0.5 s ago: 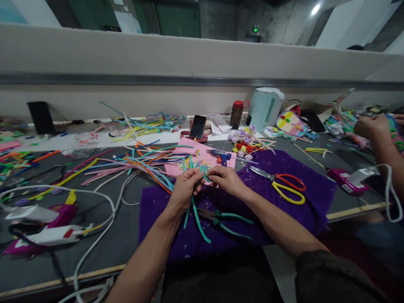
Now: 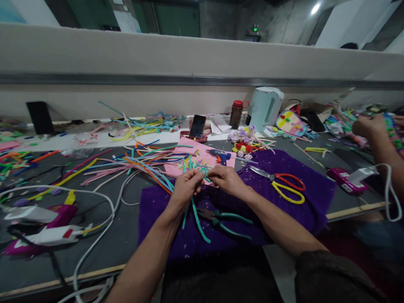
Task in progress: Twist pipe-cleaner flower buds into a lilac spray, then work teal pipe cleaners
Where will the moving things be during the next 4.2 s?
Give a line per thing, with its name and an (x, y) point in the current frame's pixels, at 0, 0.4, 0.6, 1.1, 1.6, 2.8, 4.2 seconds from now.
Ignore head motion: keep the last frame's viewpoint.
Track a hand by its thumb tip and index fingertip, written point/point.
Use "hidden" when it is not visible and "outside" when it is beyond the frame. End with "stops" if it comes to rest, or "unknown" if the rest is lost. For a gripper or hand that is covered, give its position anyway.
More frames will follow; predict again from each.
teal pipe cleaner with twisted bud: (205, 173) (207, 178) (208, 180) (210, 181) (212, 178) (210, 181) (204, 178)
left hand: (206, 174)/(203, 180) (208, 178)/(205, 183) (208, 180)/(205, 185) (210, 183)/(207, 186) (213, 181)/(212, 184) (210, 180)/(210, 186) (203, 178)/(205, 182)
right hand: (212, 178)/(205, 180) (211, 180)/(208, 182) (210, 182)/(203, 175) (214, 170)/(210, 171) (222, 160)/(217, 163) (209, 175)/(211, 176) (206, 184)/(207, 190)

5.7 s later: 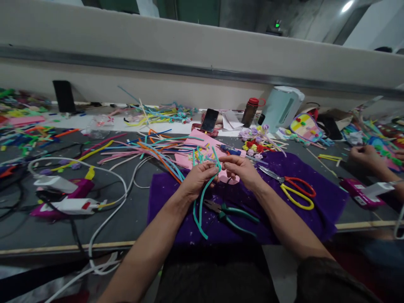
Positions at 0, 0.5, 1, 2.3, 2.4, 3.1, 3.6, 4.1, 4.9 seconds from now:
right hand: (225, 165)/(220, 161) (224, 168)/(224, 166) (223, 168)/(224, 168) (229, 159)/(230, 164) (229, 159)/(230, 164) (230, 159)/(228, 161) (225, 169)/(219, 166) (224, 169)/(222, 167) (225, 166)/(224, 171)

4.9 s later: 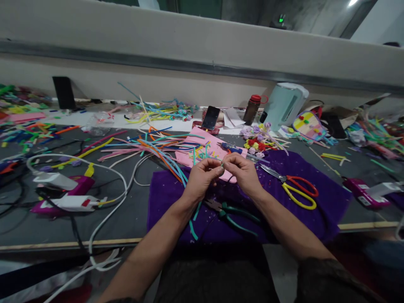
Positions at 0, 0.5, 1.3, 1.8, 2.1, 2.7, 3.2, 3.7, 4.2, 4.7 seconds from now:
left hand: (225, 168)/(221, 168) (223, 168)/(222, 177) (219, 164)/(219, 166) (213, 160)/(218, 167) (216, 165)/(220, 180) (221, 170)/(217, 174) (221, 169)/(221, 177) (223, 172)/(222, 175) (222, 171)/(218, 172) (223, 175)/(219, 180)
right hand: (226, 164)/(226, 169) (226, 165)/(225, 168) (220, 171)/(218, 169) (232, 167)/(228, 165) (230, 176)/(221, 172) (229, 167)/(228, 162) (225, 165)/(225, 168) (223, 166)/(225, 170) (223, 168)/(223, 172) (224, 173)/(224, 172)

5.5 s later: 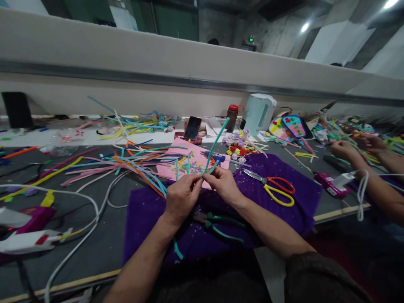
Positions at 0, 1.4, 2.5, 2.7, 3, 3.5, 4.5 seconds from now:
left hand: (201, 183)/(202, 179) (200, 183)/(202, 177) (204, 185)/(202, 182) (203, 185)/(203, 180) (202, 185)/(203, 186) (200, 180)/(201, 187) (202, 183)/(199, 190)

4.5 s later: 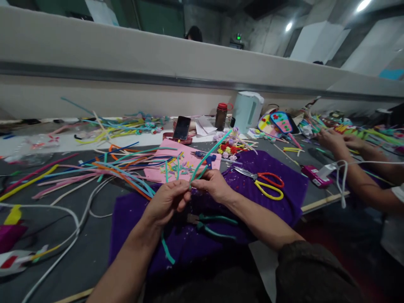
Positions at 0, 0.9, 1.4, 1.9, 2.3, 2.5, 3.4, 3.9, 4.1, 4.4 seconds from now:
left hand: (191, 185)/(189, 193) (191, 184)/(190, 180) (193, 188)/(191, 191) (193, 183)/(194, 187) (192, 187)/(191, 190) (188, 179)/(191, 182) (192, 182)/(191, 186) (194, 184)/(191, 185) (193, 185)/(190, 184) (195, 183)/(191, 180)

